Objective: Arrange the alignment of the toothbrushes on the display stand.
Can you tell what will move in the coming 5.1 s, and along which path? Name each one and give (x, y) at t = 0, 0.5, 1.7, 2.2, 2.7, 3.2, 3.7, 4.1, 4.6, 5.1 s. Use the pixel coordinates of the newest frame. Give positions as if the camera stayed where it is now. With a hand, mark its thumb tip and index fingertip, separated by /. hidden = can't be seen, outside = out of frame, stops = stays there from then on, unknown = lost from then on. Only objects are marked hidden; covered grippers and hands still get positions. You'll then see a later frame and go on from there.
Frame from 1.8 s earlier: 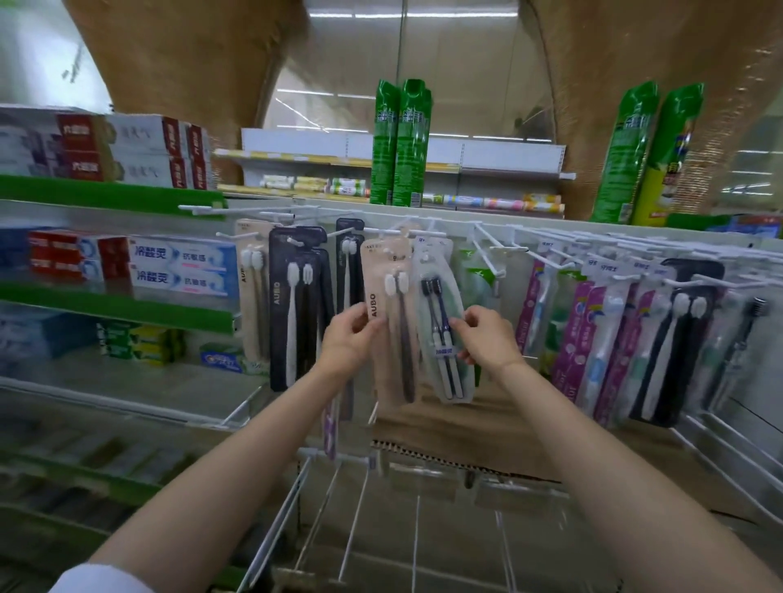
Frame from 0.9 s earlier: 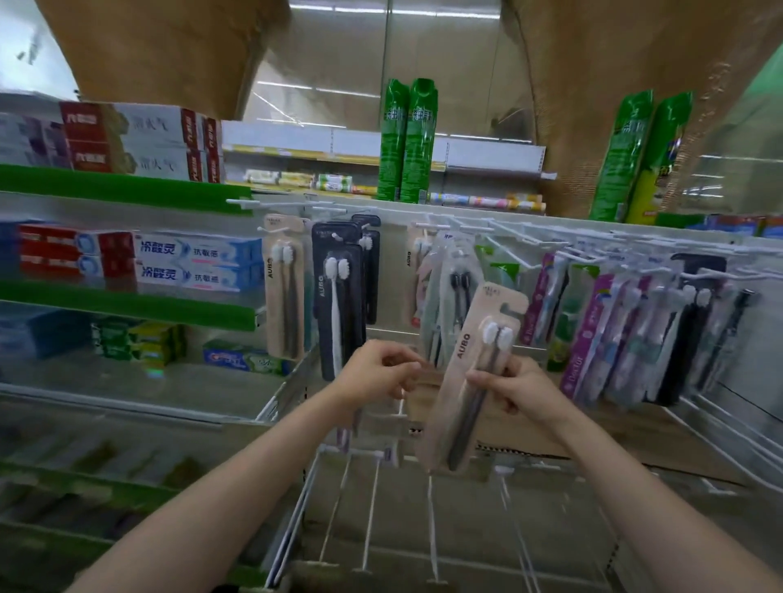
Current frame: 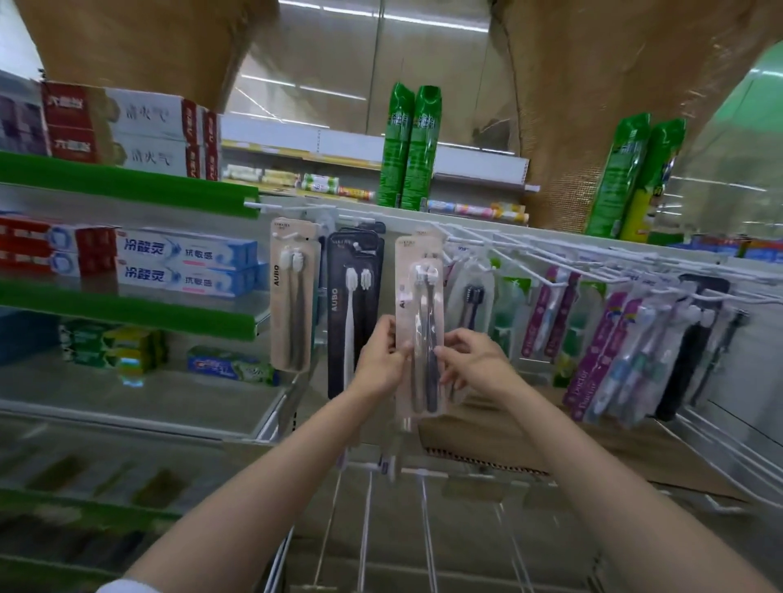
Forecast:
beige twin toothbrush pack: (421, 328) (422, 308) (441, 302) stops
clear oval twin toothbrush pack: (470, 312) (470, 312) (481, 325) (464, 321) (459, 333) stops
pink children's pack with blue and pink toothbrushes: hidden hidden hidden (487, 339) (614, 376) (706, 382) (709, 377) (739, 373) (747, 346) (710, 346)
left hand: (414, 339)/(412, 330) (409, 313)/(409, 310) (480, 309)/(494, 303) (496, 333)/(508, 333) (591, 345)/(607, 352) (666, 351)/(683, 362) (693, 341)/(706, 343) (713, 348)/(722, 349) (713, 344)/(682, 347) (700, 353)/(691, 349)
right hand: (434, 345)/(434, 344) (520, 334)/(505, 328) (478, 275)/(471, 294) (509, 315)/(503, 332) (653, 348)/(652, 369) (763, 356)/(753, 372) (765, 346)/(754, 365) outside outside (768, 307)/(747, 325)

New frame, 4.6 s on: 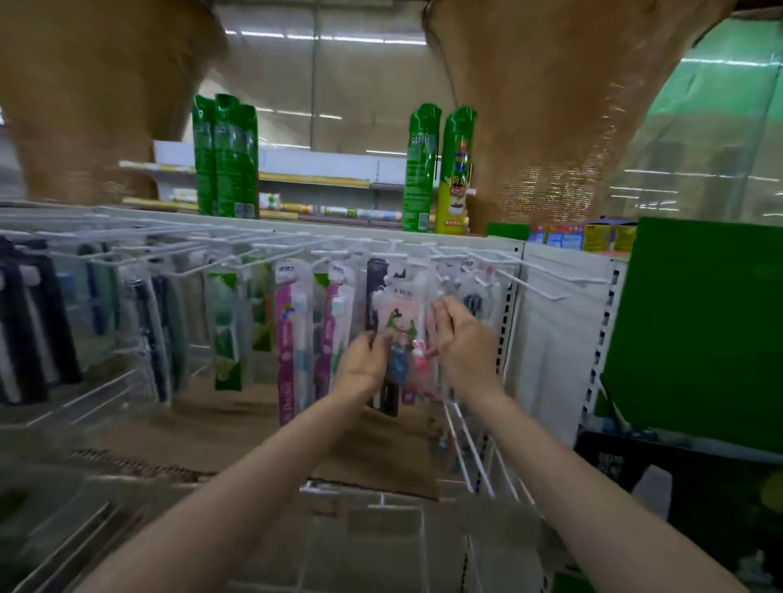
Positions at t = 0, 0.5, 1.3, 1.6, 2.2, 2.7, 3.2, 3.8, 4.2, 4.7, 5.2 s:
pink children's pack with blue and pink toothbrushes: (407, 333) (406, 335) (386, 340) (402, 340) (391, 333) stops
black twin toothbrush pack: (384, 333) (380, 344) (343, 364) (326, 383) (290, 383) (119, 393) (5, 384) outside (9, 326) (13, 298) (13, 315)
left hand: (382, 333)/(378, 338) (374, 342)/(383, 339) (336, 346)/(333, 355) (310, 361)/(308, 369) (268, 362)/(262, 371) (95, 378)/(82, 384) outside outside outside (43, 314)/(40, 317) (202, 352)/(207, 350)
right hand: (434, 300)/(429, 323) (426, 289)/(424, 310) (417, 302)/(416, 327) (427, 295)/(423, 321) (341, 353)/(343, 395) (198, 358)/(186, 398) (110, 385)/(113, 401) (66, 378)/(65, 393) (112, 369)/(110, 385) (161, 363)/(162, 374) (239, 353)/(232, 363)

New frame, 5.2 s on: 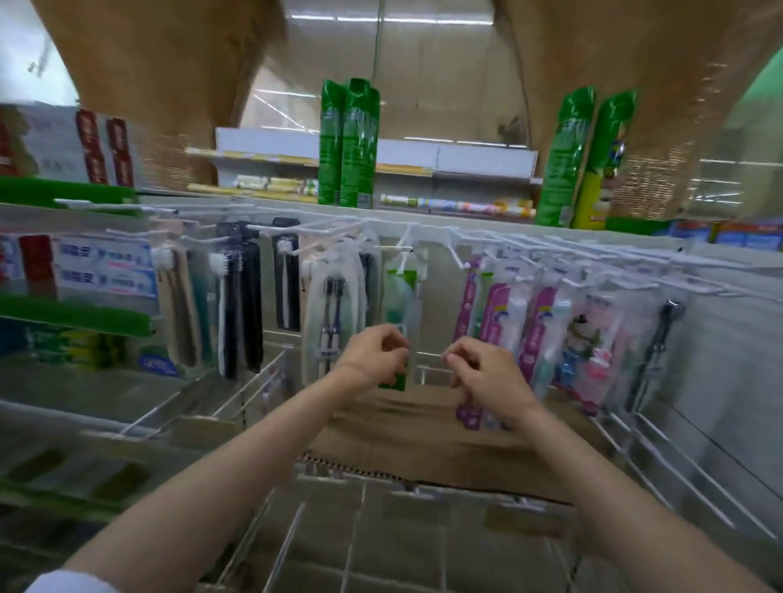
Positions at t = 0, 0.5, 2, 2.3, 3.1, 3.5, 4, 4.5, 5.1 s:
purple pack with blue toothbrush: (498, 330) (500, 346) (467, 340) (502, 357) (506, 358) (498, 353) (481, 340) (499, 332) (499, 332)
green toothbrush pack: hidden hidden (464, 372) (493, 346) (538, 403) (547, 408) (532, 404) (410, 364) (401, 343)
left hand: (405, 350)/(409, 348) (502, 339)/(483, 339) (485, 335)/(476, 334) (522, 359)/(510, 348) (528, 346)/(528, 330) (521, 337)/(516, 325) (490, 347)/(482, 347) (398, 367)/(403, 378) (373, 358)/(377, 354)
right hand: (449, 354)/(444, 365) (526, 358)/(525, 374) (491, 327)/(476, 324) (500, 349)/(489, 348) (551, 389)/(544, 403) (561, 395)/(557, 409) (546, 394)/(532, 396) (424, 353)/(429, 369) (421, 329)/(411, 341)

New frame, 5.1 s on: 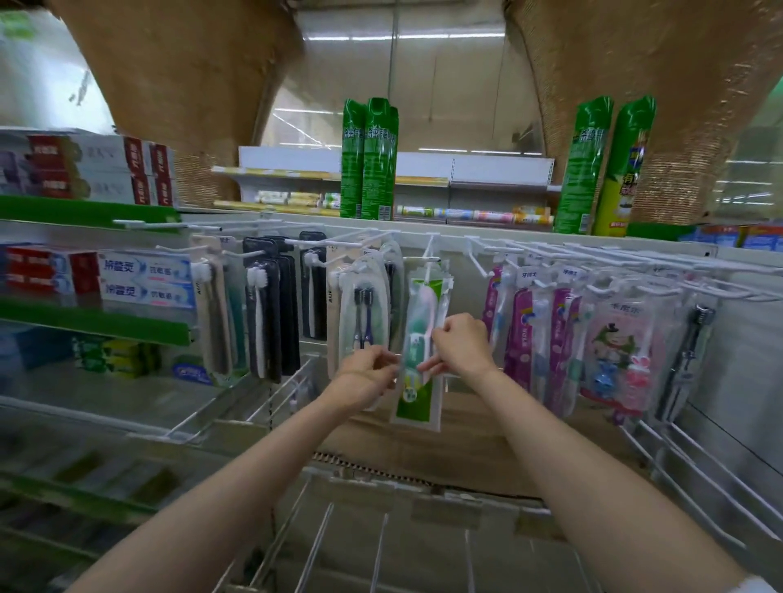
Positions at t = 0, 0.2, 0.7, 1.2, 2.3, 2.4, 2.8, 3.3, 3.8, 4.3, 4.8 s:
clear oval twin toothbrush pack: (363, 324) (363, 324) (363, 324) (344, 338) (362, 336) stops
purple pack with blue toothbrush: (526, 342) (526, 342) (526, 342) (526, 342) (509, 336) (506, 332) (507, 345) (515, 340) (519, 328) (524, 320) (524, 320)
green toothbrush pack: (422, 350) (426, 336) stops
purple Doctor toothbrush pack: hidden hidden hidden hidden (695, 343) (695, 343) (695, 343) (695, 343) (695, 343) (695, 343) (712, 346)
left hand: (396, 364)/(399, 360) (387, 370)/(393, 369) (337, 330)/(330, 323) (362, 324)/(335, 312) (527, 354)/(500, 343) (519, 352)/(494, 345) (528, 362)/(490, 347) (521, 340)/(504, 344) (517, 335)/(490, 322) (558, 358)/(528, 343) (545, 348)/(544, 354)
right hand: (442, 335)/(433, 347) (440, 325)/(440, 328) (405, 338)/(405, 338) (371, 371)/(358, 329) (581, 383)/(576, 385) (569, 384)/(558, 382) (565, 370)/(577, 360) (563, 373)/(565, 380) (587, 373)/(584, 367) (668, 351)/(665, 357) (665, 354)/(683, 366)

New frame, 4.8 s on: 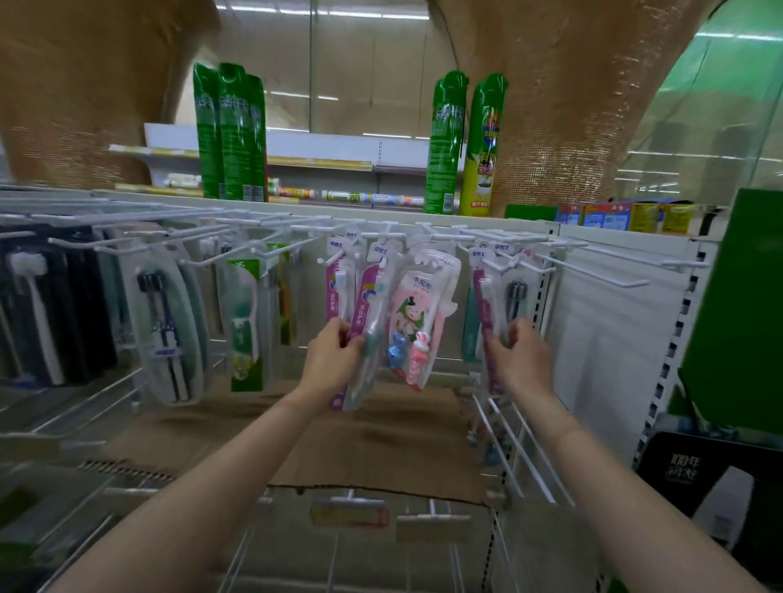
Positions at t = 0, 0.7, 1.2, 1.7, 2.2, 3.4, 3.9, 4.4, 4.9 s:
purple pack with blue toothbrush: (339, 293) (339, 293) (339, 293) (339, 293) (309, 306) (341, 314) (324, 294) (339, 289) (337, 286)
purple pack with mint toothbrush: (365, 324) (343, 322) (374, 336) (396, 311) (370, 320) stops
purple Doctor toothbrush pack: (488, 320) (496, 340) (470, 347) (445, 342) (455, 354) (350, 347) (348, 344) (353, 339) (344, 336)
pink children's pack with white and pink toothbrushes: hidden hidden hidden hidden hidden hidden hidden (367, 296) (354, 320)
left hand: (363, 331)/(360, 338) (331, 323)/(332, 333) (378, 339)/(374, 345) (403, 352)/(404, 336) (344, 319)/(343, 321) (349, 366)/(364, 364) (346, 318)/(348, 307) (364, 309)/(361, 318) (337, 301)/(336, 307)
right hand: (482, 331)/(498, 342) (493, 335)/(511, 351) (477, 342)/(492, 353) (467, 338)/(478, 351) (488, 353)/(500, 373) (394, 345)/(404, 362) (392, 344)/(404, 362) (391, 343)/(400, 355) (382, 345)/(395, 359)

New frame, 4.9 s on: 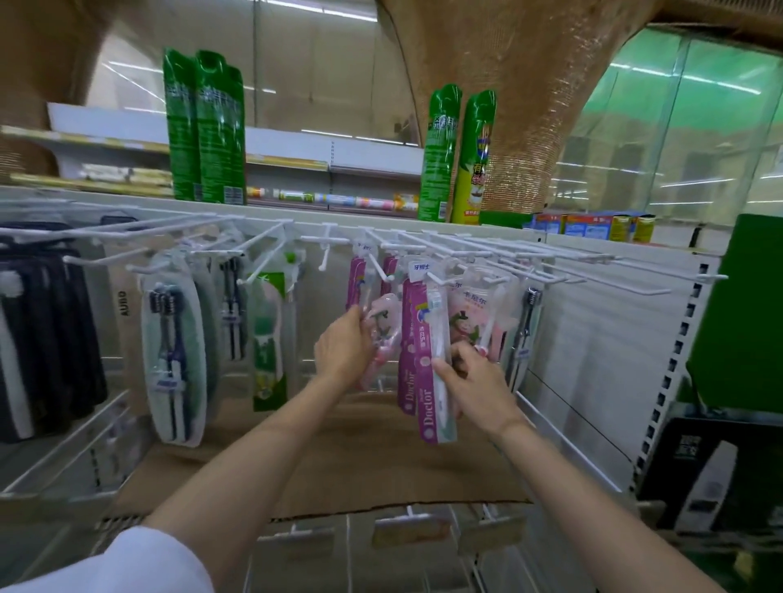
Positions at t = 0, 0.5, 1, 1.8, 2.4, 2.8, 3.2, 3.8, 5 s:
purple Doctor toothbrush pack: (431, 355) hidden hidden hidden hidden hidden hidden hidden (397, 356)
pink children's pack with white and pink toothbrushes: (383, 333) (352, 368) (467, 365) (461, 324) (454, 319) stops
clear oval twin toothbrush pack: (525, 333) (525, 333) (525, 333) (525, 333) (525, 333) (525, 333) (525, 333) (525, 340) (240, 409)
left hand: (366, 314)/(362, 319) (331, 387)/(330, 387) (398, 356)/(406, 364) (432, 342)/(443, 354) (432, 349)/(440, 356) (347, 362)/(357, 367) (444, 372)/(451, 378) (484, 369)/(495, 371) (227, 404)/(245, 387)
right hand: (429, 358)/(441, 371) (365, 386)/(379, 392) (471, 379)/(474, 386) (471, 321)/(475, 331) (467, 376)/(474, 394) (388, 382)/(391, 391) (477, 373)/(482, 394) (533, 331)/(530, 339) (251, 398)/(250, 401)

